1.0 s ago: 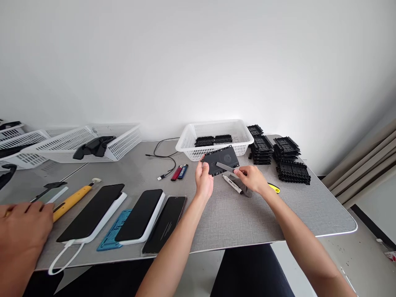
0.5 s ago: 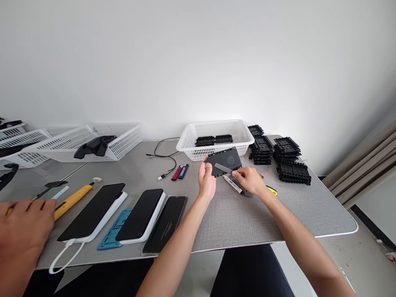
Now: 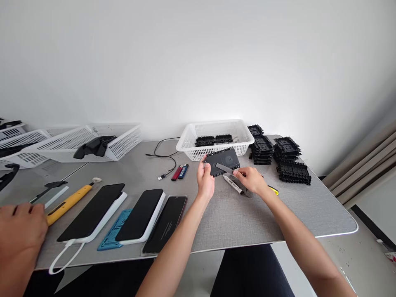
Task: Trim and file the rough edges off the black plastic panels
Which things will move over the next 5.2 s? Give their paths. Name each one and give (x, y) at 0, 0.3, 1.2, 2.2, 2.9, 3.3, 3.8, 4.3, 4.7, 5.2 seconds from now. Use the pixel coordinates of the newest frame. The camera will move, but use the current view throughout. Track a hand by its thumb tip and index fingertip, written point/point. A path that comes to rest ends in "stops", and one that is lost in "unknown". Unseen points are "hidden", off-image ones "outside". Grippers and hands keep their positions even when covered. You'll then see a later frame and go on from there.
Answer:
black plastic panel: (222, 162) (221, 161) (225, 168) (220, 165) (217, 164) (218, 164) (227, 168) (227, 171) (225, 170) (226, 166)
metal file with yellow-black handle: (246, 178) (246, 178) (247, 168) (249, 174) (249, 175) (249, 173) (251, 167) (250, 169) (249, 169) (247, 171)
left hand: (210, 161)/(208, 154) (208, 161)/(207, 154) (227, 169)/(222, 166) (219, 165)/(213, 164) (218, 165)/(212, 163) (218, 165)/(213, 163) (227, 170)/(223, 167) (220, 166)/(219, 171) (216, 166)/(216, 169) (222, 167)/(216, 171)
right hand: (234, 172)/(239, 182) (234, 172)/(241, 182) (237, 165)/(245, 173) (236, 167)/(245, 178) (236, 167)/(246, 178) (237, 167)/(246, 178) (240, 161)/(243, 166) (238, 164)/(243, 169) (239, 164)/(239, 167) (235, 166)/(233, 169)

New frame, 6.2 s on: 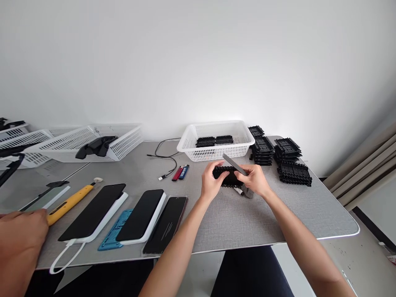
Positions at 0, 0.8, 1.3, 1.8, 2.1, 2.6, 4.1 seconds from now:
left hand: (227, 171)/(220, 159) (223, 167)/(214, 163) (223, 172)/(217, 168) (218, 173)/(214, 170) (218, 175)/(212, 172) (216, 176)/(211, 171) (217, 175)/(208, 169)
right hand: (236, 173)/(233, 176) (242, 161)/(240, 172) (237, 168)/(245, 180) (237, 172)/(239, 178) (235, 174)/(236, 180) (237, 172)/(237, 178) (240, 168)/(242, 175)

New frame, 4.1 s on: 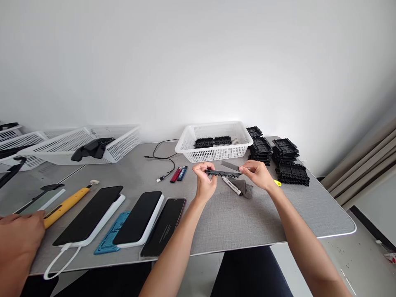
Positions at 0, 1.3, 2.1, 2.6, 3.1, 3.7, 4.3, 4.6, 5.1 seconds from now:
black plastic panel: (223, 173) (226, 174) (228, 169) (231, 169) (230, 173) (225, 169) (230, 174) stops
left hand: (215, 176)/(207, 170) (216, 177)/(215, 173) (223, 169)/(219, 159) (224, 170)/(224, 164) (222, 168)/(218, 162) (223, 169)/(215, 160) (227, 175)/(224, 168) stops
right hand: (238, 169)/(240, 176) (238, 167)/(241, 169) (240, 166)/(242, 163) (244, 161)/(246, 170) (240, 163)/(248, 174) (247, 158)/(244, 168) (238, 170)/(238, 166) (237, 171)/(236, 172) (238, 169)/(237, 172)

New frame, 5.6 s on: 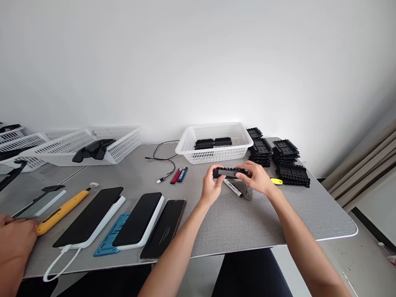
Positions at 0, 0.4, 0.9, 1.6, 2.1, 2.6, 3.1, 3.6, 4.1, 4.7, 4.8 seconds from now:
black plastic panel: (231, 172) (228, 172) (226, 172) (224, 171) (228, 171) (224, 173) (229, 164) (217, 161) (212, 165) (214, 169) (214, 170)
metal file with yellow-black handle: (249, 177) (252, 175) (253, 175) (256, 176) (252, 173) (248, 175) (249, 174) (254, 172) (252, 182) (252, 185) (254, 186)
left hand: (225, 173)/(222, 168) (224, 173)/(221, 169) (223, 173)/(221, 168) (222, 172)/(217, 167) (224, 170)/(219, 164) (219, 169)/(216, 174) (218, 167)/(216, 162) (213, 166)/(210, 163) (201, 164)/(202, 167) stops
right hand: (236, 175)/(234, 169) (238, 174)/(238, 169) (238, 174)/(238, 169) (240, 172)/(240, 172) (238, 167)/(240, 172) (236, 171)/(238, 174) (237, 172)/(236, 165) (246, 164)/(246, 160) (245, 178)/(240, 175) (240, 177)/(238, 175) (235, 180)/(233, 178)

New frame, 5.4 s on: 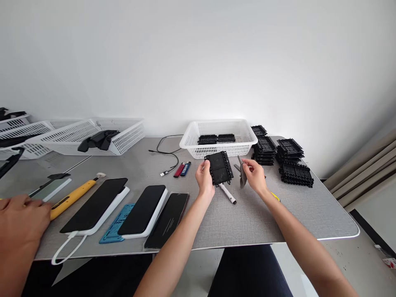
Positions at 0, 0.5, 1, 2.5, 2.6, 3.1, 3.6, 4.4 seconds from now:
black plastic panel: (218, 168) (225, 171) (226, 174) (212, 168) (215, 169) (228, 175) (216, 169) (221, 171)
gray piece of sandpaper: (243, 173) (242, 174) (245, 168) (238, 179) (243, 176) (237, 172) (235, 187) (232, 177)
white marker pen: (227, 193) (217, 201) stops
left hand: (208, 160)/(209, 163) (212, 160)/(228, 162) (210, 162)/(227, 163) (195, 156)/(213, 155) (199, 157)/(215, 156) (220, 162)/(228, 160) (201, 157)/(218, 157) (210, 159)/(222, 158)
right hand: (243, 165)/(239, 162) (238, 168)/(232, 165) (244, 165)/(238, 158) (239, 178)/(229, 176) (242, 171)/(233, 164) (238, 176)/(231, 164) (232, 184)/(223, 180) (234, 182)/(225, 172)

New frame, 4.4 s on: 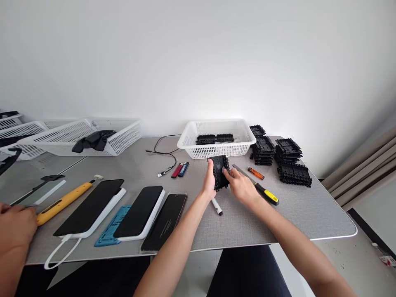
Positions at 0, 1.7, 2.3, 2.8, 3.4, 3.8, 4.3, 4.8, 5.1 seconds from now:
black plastic panel: (219, 172) hidden (218, 170) (226, 176) (216, 170) (225, 175) stops
gray piece of sandpaper: (230, 177) (236, 177) (225, 188) (237, 180) (231, 199) (238, 177) (223, 175) (235, 177) (223, 173)
right hand: (232, 182)/(223, 172) (240, 169)/(231, 163) (226, 188)/(215, 184) (239, 170)/(231, 164) (226, 191)/(215, 191) (242, 169)/(233, 160) (226, 184)/(215, 173) (237, 174)/(228, 162) (229, 183)/(217, 170)

